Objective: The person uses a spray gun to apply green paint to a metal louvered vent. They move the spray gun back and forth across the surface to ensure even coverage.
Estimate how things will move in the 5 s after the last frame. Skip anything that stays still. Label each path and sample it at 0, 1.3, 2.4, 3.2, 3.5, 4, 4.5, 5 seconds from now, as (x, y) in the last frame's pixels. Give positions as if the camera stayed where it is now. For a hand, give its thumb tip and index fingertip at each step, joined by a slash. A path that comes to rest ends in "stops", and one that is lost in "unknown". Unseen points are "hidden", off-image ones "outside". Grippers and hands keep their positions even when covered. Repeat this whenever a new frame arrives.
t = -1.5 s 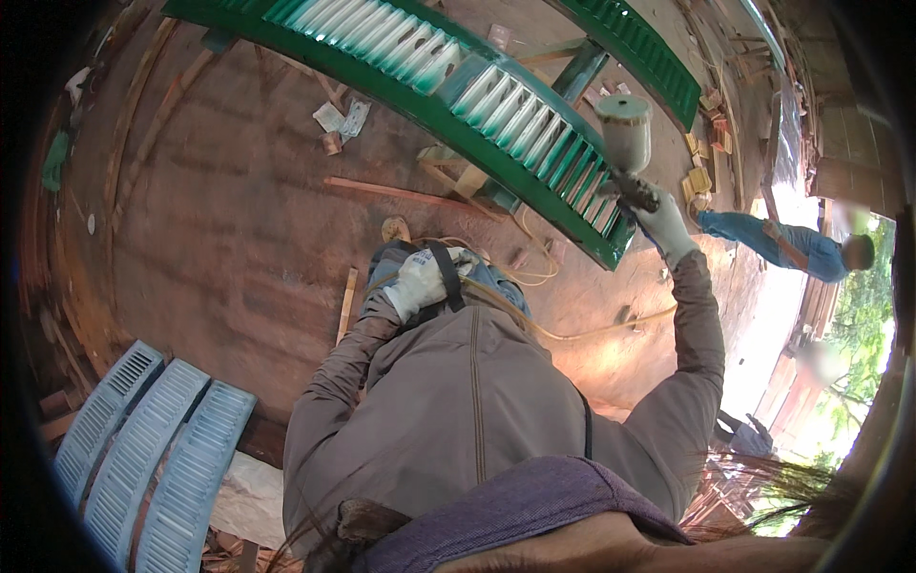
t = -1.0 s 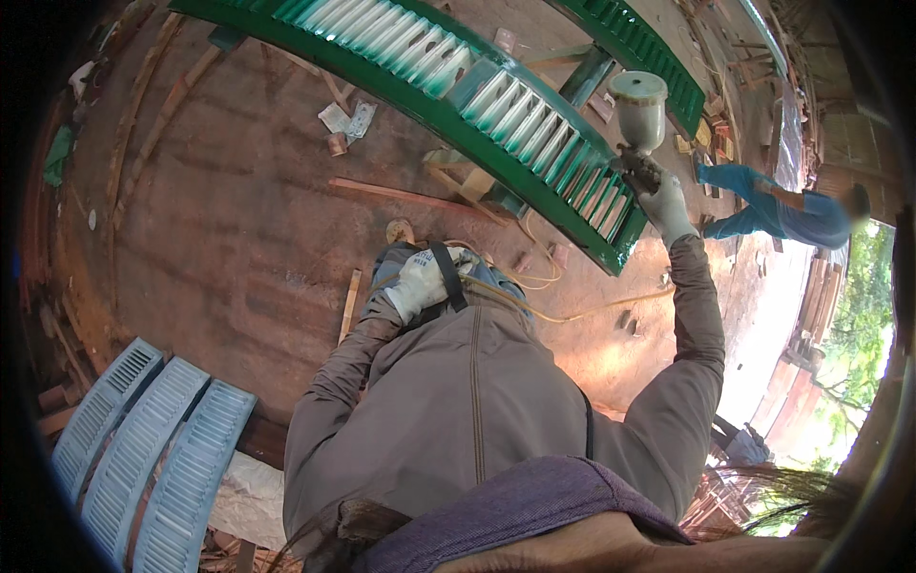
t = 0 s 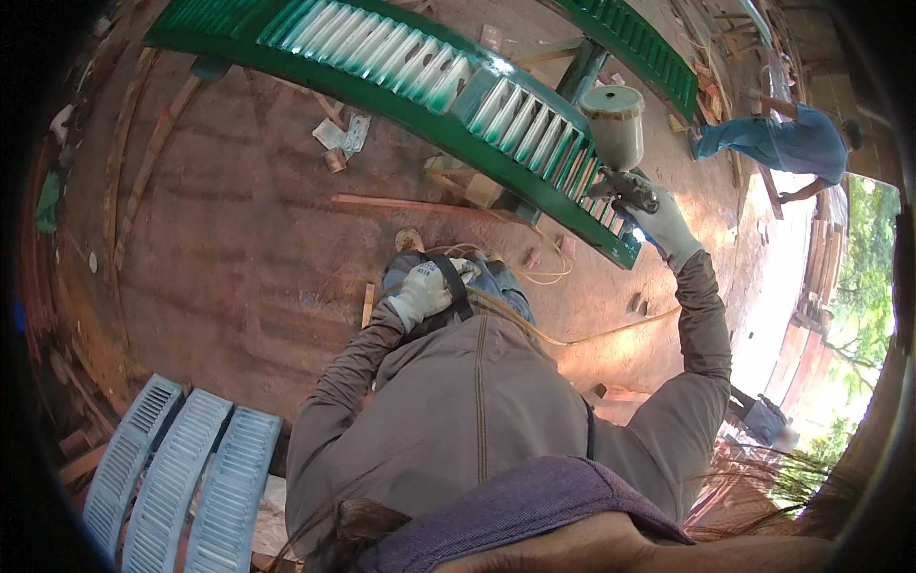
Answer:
paint spray gun with white cup: (618, 150) (612, 99) (579, 85) (579, 62) (569, 70) (571, 44) (536, 63) (526, 28)
yellow air hose: (565, 344) (555, 313) (502, 307) (492, 289) (498, 293) (484, 276) (516, 293) (506, 257)
left hand: (465, 278)/(468, 272) (461, 289)/(463, 270) (398, 266)/(407, 248) (389, 264)/(396, 245) (387, 261)/(393, 240) (383, 262)/(389, 243) (404, 255)/(408, 235) (416, 247)/(417, 228)
right hand: (620, 198)/(617, 177) (607, 151)/(608, 129) (570, 136)/(586, 122) (567, 111)/(587, 107) (564, 121)/(578, 112) (558, 96)/(579, 89) (551, 113)/(542, 95) (538, 84)/(529, 61)

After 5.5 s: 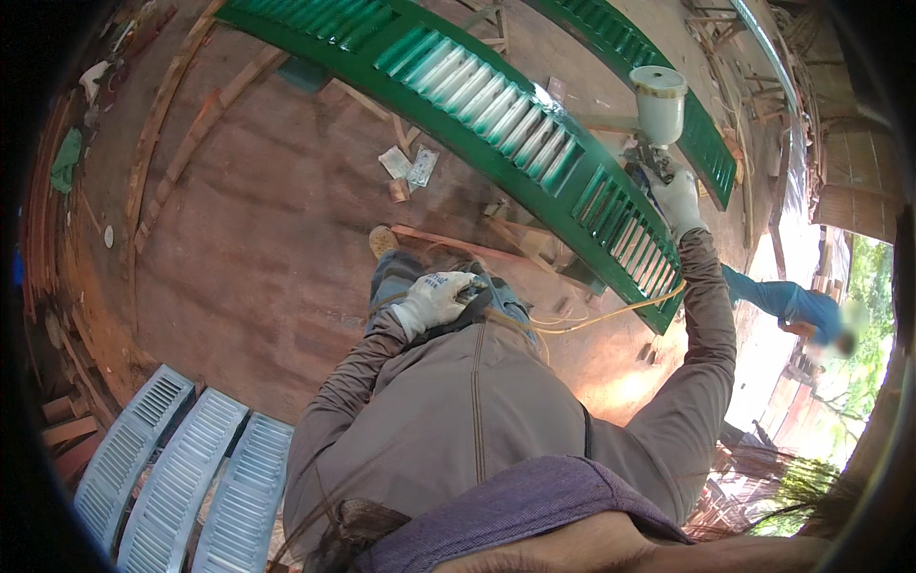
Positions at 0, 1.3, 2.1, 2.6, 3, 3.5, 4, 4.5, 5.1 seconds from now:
paint spray gun with white cup: (658, 126) (600, 103) (602, 96) (603, 96) (585, 104) (592, 69) (558, 88) (568, 68) (562, 40)
yellow air hose: (561, 331) (507, 304) (489, 284) (497, 289) (500, 293) (488, 264) (491, 286) (479, 264) (461, 240)
left hand: (477, 304)/(477, 281) (418, 271)/(424, 254) (390, 240)/(399, 223) (391, 237)/(398, 221) (388, 235)/(397, 217) (385, 229)/(393, 212) (381, 220)/(392, 203) (376, 217)/(384, 198) (359, 213)/(369, 197)
right hand: (644, 169)/(654, 157) (591, 148)/(604, 139) (595, 147)/(607, 129) (594, 144)/(605, 130) (584, 151)/(592, 137) (580, 114)/(594, 102) (558, 137)/(563, 119) (567, 115)/(577, 97) (549, 87)/(561, 73)

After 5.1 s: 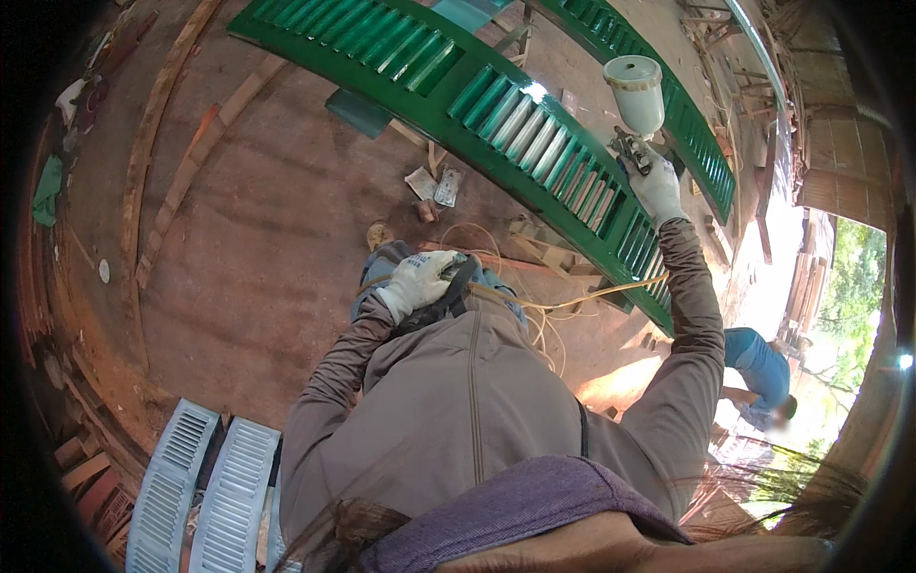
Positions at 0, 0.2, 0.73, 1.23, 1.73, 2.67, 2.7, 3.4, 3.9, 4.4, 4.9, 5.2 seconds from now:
paint spray gun with white cup: (638, 117) (619, 134) (634, 118) (602, 141) (613, 99) (570, 118) (568, 119) (567, 94) (572, 58) (542, 82) (544, 64) (530, 63)
yellow air hose: (558, 305) (557, 320) (529, 302) (547, 327) (554, 291) (498, 309) (495, 310) (480, 291) (474, 264) (477, 287) (458, 266) (455, 272)
left hand: (459, 280)/(461, 260) (456, 278)/(456, 258) (431, 280)/(432, 264) (437, 276)/(440, 257) (458, 269)/(462, 251) (387, 241)/(394, 223) (386, 240)/(392, 224) (378, 234)/(384, 218) (375, 234)/(385, 214) (374, 223)/(381, 204) (367, 214)/(374, 200) (367, 216)/(375, 202)
right hand: (625, 164)/(632, 146) (619, 184)/(627, 163) (612, 160)/(623, 143) (602, 195)/(601, 174) (605, 146)/(611, 126) (568, 164)/(575, 149) (567, 164)/(572, 149) (561, 143)/(573, 130) (553, 104)/(566, 87) (541, 130)/(547, 111) (536, 117)/(549, 100) (527, 117)/(535, 103)

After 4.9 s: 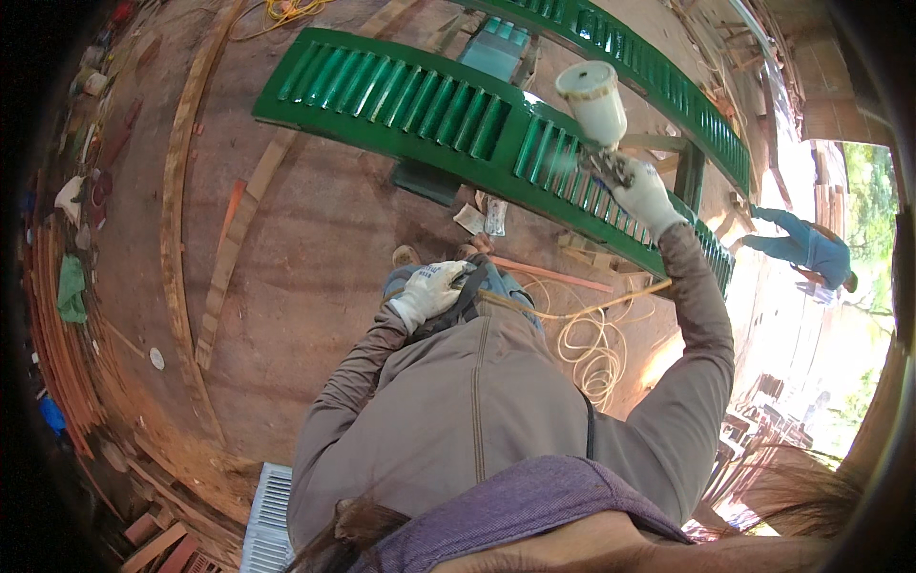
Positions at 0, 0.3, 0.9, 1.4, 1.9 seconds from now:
paint spray gun with white cup: (600, 125) (588, 125) (605, 173) (684, 332) (605, 298)
yellow air hose: (564, 318) (562, 323) (549, 341) (530, 373) (541, 371)
left hand: (469, 285)/(470, 270) (469, 286)/(470, 270) (464, 284)/(467, 269) (464, 302)/(468, 290) (498, 305)/(509, 286)
right hand: (604, 179)/(608, 157) (597, 180)/(597, 161) (594, 229)/(590, 202) (654, 334)/(657, 328) (573, 332)/(585, 308)

